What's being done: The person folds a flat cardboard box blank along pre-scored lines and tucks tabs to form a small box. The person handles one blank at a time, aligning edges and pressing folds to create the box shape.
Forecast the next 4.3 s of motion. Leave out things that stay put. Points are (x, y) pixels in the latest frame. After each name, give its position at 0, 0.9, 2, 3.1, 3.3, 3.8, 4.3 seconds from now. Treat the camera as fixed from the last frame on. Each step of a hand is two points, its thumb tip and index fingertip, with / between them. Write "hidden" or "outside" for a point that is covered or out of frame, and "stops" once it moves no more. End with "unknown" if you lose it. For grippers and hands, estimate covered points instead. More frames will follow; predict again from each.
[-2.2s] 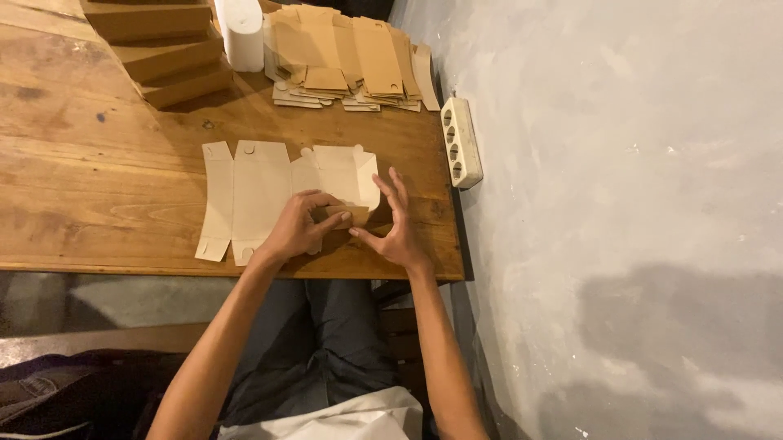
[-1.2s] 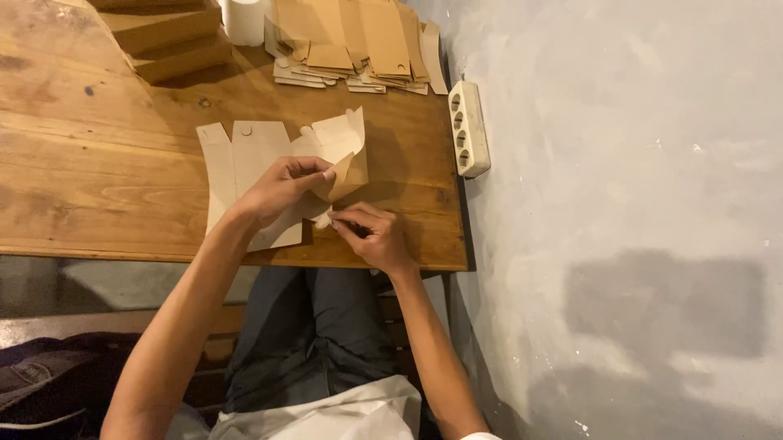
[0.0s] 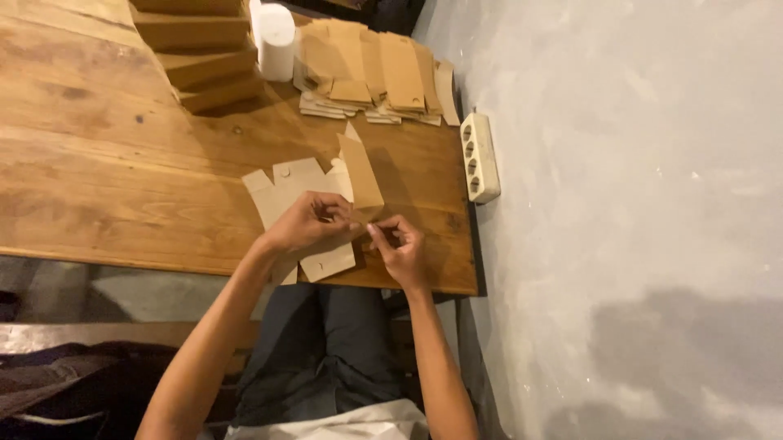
brown cardboard box blank: (321, 205) (345, 217) (373, 203) (378, 191) (380, 189) stops
left hand: (357, 226)/(359, 218) (346, 265)/(349, 267) (319, 216)/(328, 190) (338, 224)/(329, 222) (336, 226)/(328, 224) (331, 222)/(330, 218) (335, 228)/(332, 223)
right hand: (367, 227)/(372, 230) (422, 218)/(437, 189) (322, 264)/(317, 243) (343, 223)/(342, 220) (349, 218)/(347, 217) (362, 212)/(361, 209) (354, 217)/(352, 217)

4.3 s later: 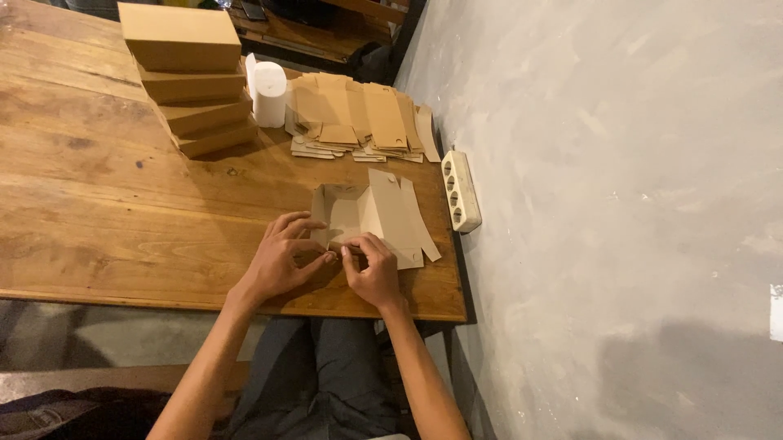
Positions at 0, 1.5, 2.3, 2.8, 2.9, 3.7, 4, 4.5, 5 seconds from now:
brown cardboard box blank: (373, 221) (371, 222) (373, 219) (373, 219) (372, 219) (371, 219) (367, 219) (361, 216) (357, 215)
left hand: (326, 259)/(323, 254) (328, 260)/(324, 251) (327, 252)/(323, 248) (329, 256)/(321, 251) (328, 256)/(320, 250) (326, 266)/(322, 251) (326, 263)/(323, 252) (328, 250)/(315, 247) (318, 239)/(307, 236)
right hand: (344, 247)/(342, 247) (336, 250)/(339, 244) (343, 244)/(345, 232) (343, 244)/(344, 232) (343, 244)/(343, 233) (335, 253)/(334, 235) (338, 251)/(336, 235) (354, 250)/(354, 229) (363, 255)/(353, 238)

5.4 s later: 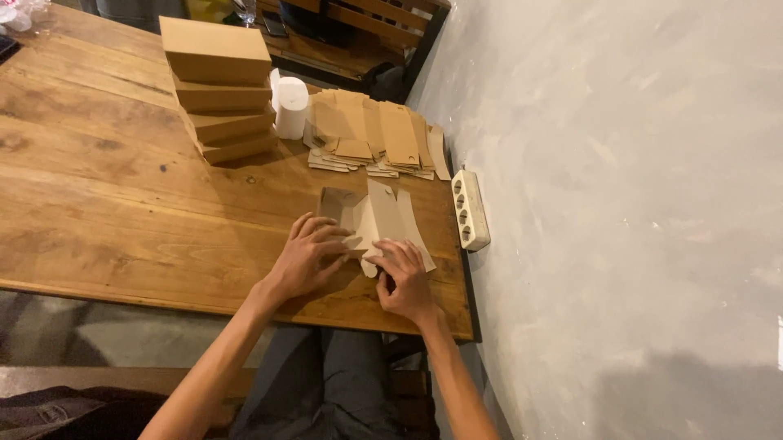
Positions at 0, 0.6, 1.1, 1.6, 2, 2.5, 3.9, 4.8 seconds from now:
right hand: (378, 271)/(365, 262) (363, 263)/(366, 261) (361, 261)/(368, 262) (358, 262)/(366, 261) (360, 263)/(369, 264) stops

